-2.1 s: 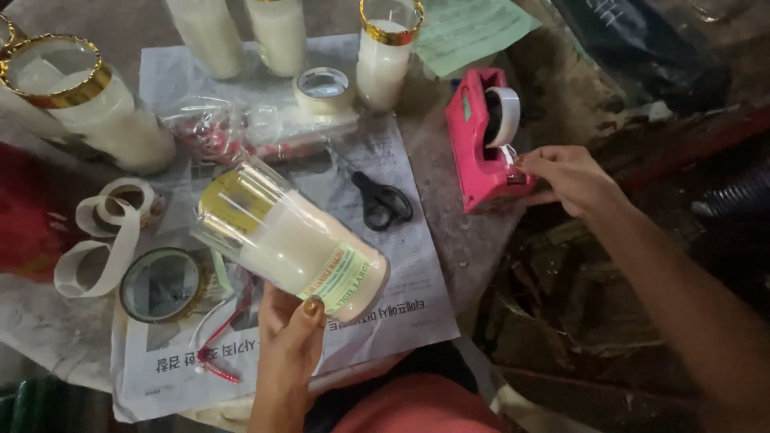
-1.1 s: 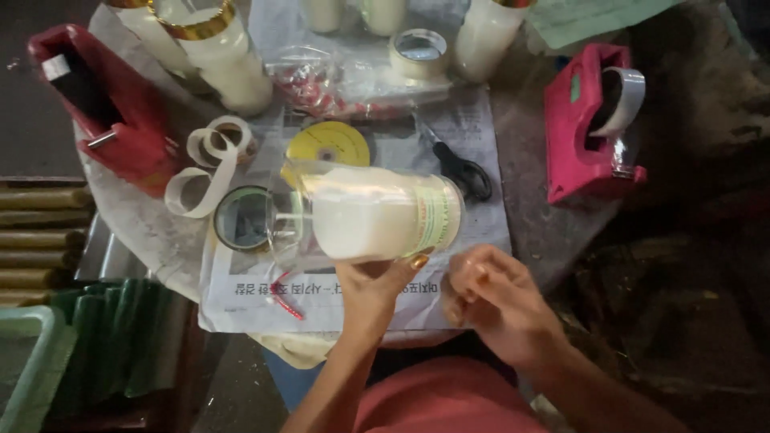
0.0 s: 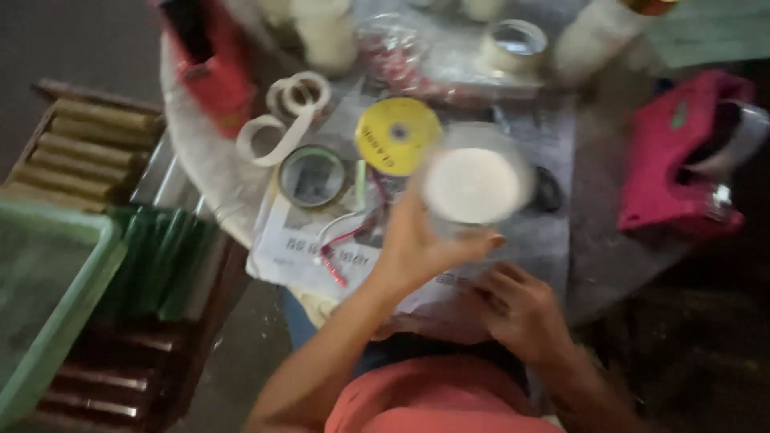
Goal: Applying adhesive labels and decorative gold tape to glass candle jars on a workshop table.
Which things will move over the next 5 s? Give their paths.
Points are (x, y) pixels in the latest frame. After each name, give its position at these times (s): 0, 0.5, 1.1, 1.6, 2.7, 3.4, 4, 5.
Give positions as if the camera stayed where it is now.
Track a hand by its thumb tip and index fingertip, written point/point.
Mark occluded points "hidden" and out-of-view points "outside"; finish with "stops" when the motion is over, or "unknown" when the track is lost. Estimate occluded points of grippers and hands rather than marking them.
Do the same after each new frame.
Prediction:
glass candle jar with green label: (474, 186) (498, 184) (498, 184) (498, 184) (498, 184) (498, 184) (499, 170) (487, 189)
small red and gold sticker: hidden hidden (290, 118) (278, 125) (331, 177) (452, 271) (597, 243) (507, 189)
left hand: (495, 240)/(450, 154) (362, 177)/(364, 150) (292, 154)/(288, 152) (290, 144)/(291, 146) (333, 194)/(338, 181) (446, 281)/(452, 271) (515, 228)/(492, 130) (485, 139)/(497, 145)
right hand: (471, 294)/(475, 293) (407, 291)/(397, 298) (307, 129)/(311, 130) (301, 138)/(296, 134) (349, 181)/(336, 178) (467, 273)/(465, 267) (607, 253)/(608, 251) (517, 188)/(515, 192)

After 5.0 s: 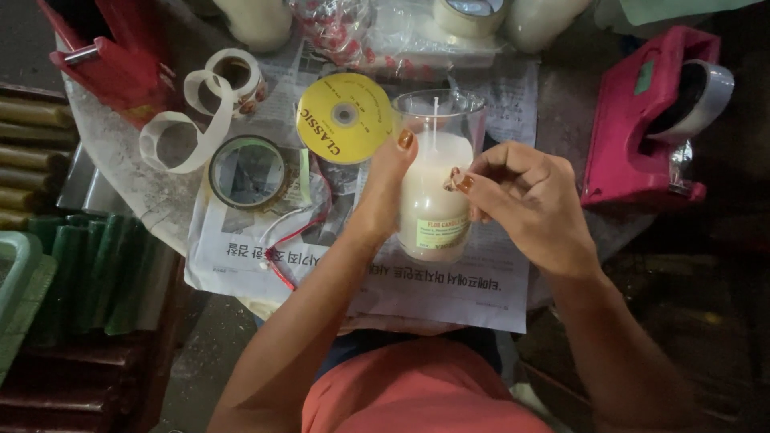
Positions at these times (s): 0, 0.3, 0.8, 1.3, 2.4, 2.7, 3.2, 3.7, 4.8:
glass candle jar with green label: (438, 178) (436, 177) (463, 168) (456, 162) stops
gold tape roll: (249, 172) (249, 172) (249, 172) (249, 172) (390, 296) (393, 289) (390, 288) (397, 282) (384, 265)
left hand: (427, 126)/(447, 127) (419, 136)/(435, 129) (456, 206)/(464, 117) (235, 213)/(244, 183) (349, 309)/(365, 291) (363, 300)/(381, 286) (362, 299)/(380, 282) (369, 304)/(381, 282) (390, 305)/(394, 284)
right hand: (465, 180)/(465, 183) (454, 176)/(475, 168) (443, 221)/(489, 136) (439, 211)/(493, 140) (433, 290)/(416, 284) (432, 286)/(418, 279) (432, 284)/(421, 279) (447, 259)/(429, 246) (454, 253)/(447, 251)

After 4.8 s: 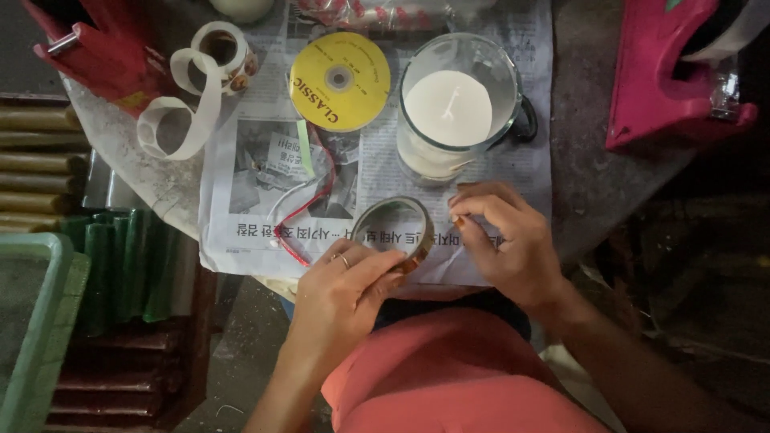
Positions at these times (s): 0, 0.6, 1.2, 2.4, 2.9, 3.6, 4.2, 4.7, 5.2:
gold tape roll: (393, 236) (411, 260) (414, 257) (401, 237) (395, 248) (406, 261) (275, 153) (279, 144) (286, 137)
left hand: (399, 275)/(402, 254) (377, 277)/(395, 259) (387, 273)/(400, 250) (409, 277)/(416, 258) (406, 282)/(412, 259) (439, 304)/(422, 284) (341, 184)/(298, 204) (340, 177)/(308, 188) (346, 172)/(316, 183)
right hand: (462, 216)/(455, 214) (451, 250)/(436, 245) (451, 251)/(442, 247) (458, 228)/(451, 228) (466, 234)/(455, 221) (465, 235)/(461, 232) (575, 145)/(572, 146) (573, 148)/(569, 151) (578, 144)/(573, 147)

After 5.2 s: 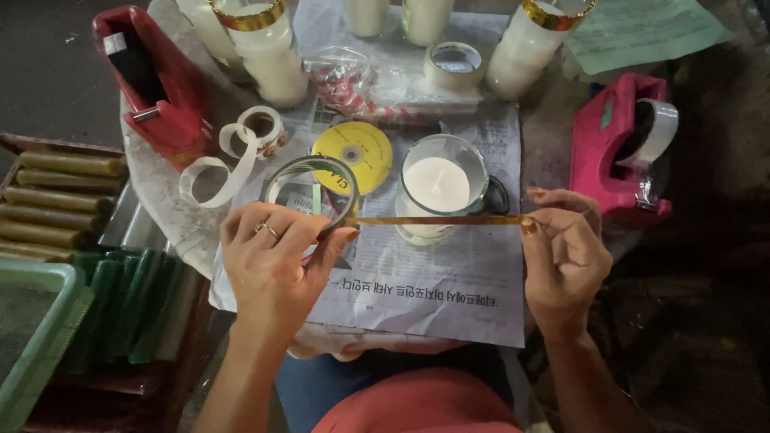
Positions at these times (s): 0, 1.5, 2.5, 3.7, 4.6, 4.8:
glass candle jar with green label: (439, 189) (439, 189) (438, 186) (443, 196) (449, 217) (447, 215)
gold tape roll: (309, 196) (313, 192) (309, 168) (340, 189) (344, 136) (371, 143)
left hand: (352, 226)/(328, 232) (356, 232)/(327, 230) (353, 205)/(323, 206) (399, 217)/(370, 226) (374, 175)/(349, 168) (395, 179)/(371, 171)
right hand: (530, 219)/(527, 221) (491, 172)/(489, 164) (418, 225)/(465, 144) (440, 242)/(468, 140) (436, 270)/(455, 175) (438, 276)/(442, 175)

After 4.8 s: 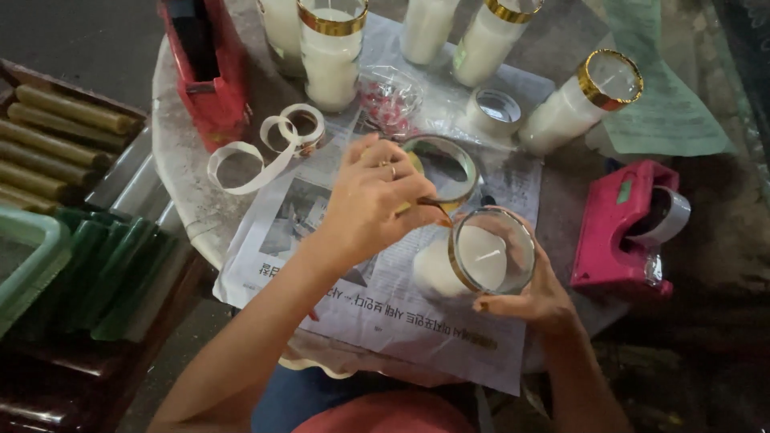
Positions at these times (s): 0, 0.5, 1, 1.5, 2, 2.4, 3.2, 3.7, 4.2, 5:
gold tape roll: (434, 173) (427, 190) (412, 227) (393, 162) (434, 167) (418, 191) (380, 157) (448, 170) (439, 180) (413, 204)
left hand: (451, 213)/(427, 199) (456, 249)/(431, 228) (464, 257)/(429, 266) (412, 212)/(386, 200) (450, 209)/(425, 194) (455, 245)/(426, 232) (398, 211)/(370, 199) (453, 212)/(437, 197) (452, 227)/(434, 211) (441, 258)/(416, 243)
right hand: (457, 311)/(481, 215) (500, 298)/(507, 205) (455, 301)/(530, 224) (457, 283)/(528, 215) (465, 303)/(505, 189) (481, 295)/(491, 193) (455, 286)/(518, 222) (466, 320)/(484, 208) (478, 309)/(502, 213) (443, 274)/(502, 227)

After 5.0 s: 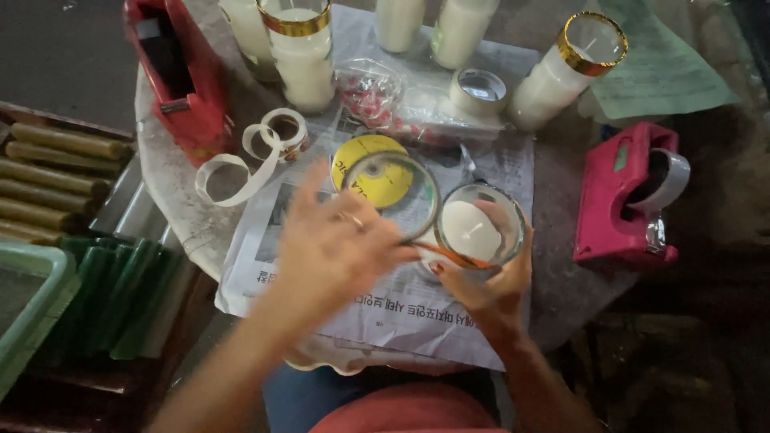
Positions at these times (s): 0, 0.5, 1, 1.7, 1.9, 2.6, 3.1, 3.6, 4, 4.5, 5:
glass candle jar with green label: (473, 231) (467, 247) (467, 242) (471, 242) (469, 241) (467, 253) (457, 247) (454, 240) (457, 231) (453, 236) (457, 238)
gold tape roll: (390, 197) (424, 152) (429, 159) (386, 231) (381, 204) (433, 170) (391, 181) (372, 221) (370, 225) (360, 147) (402, 164)
left hand: (424, 248)/(397, 236) (421, 193)/(412, 178) (431, 205)/(419, 192) (438, 260)/(409, 267) (409, 256)/(381, 238) (425, 207)/(420, 192) (416, 243)/(396, 230) (423, 256)/(393, 258) (428, 257)/(396, 266) (383, 198)/(361, 189) (411, 209)/(404, 194)
right hand: (432, 263)/(487, 210) (461, 301)/(462, 215) (469, 292)/(502, 196) (429, 275)/(506, 205) (430, 273)/(501, 207) (470, 311)/(465, 201) (479, 295)/(468, 202) (433, 302)/(497, 215) (422, 268)/(497, 200) (429, 279)/(484, 196) (452, 294)/(470, 185)

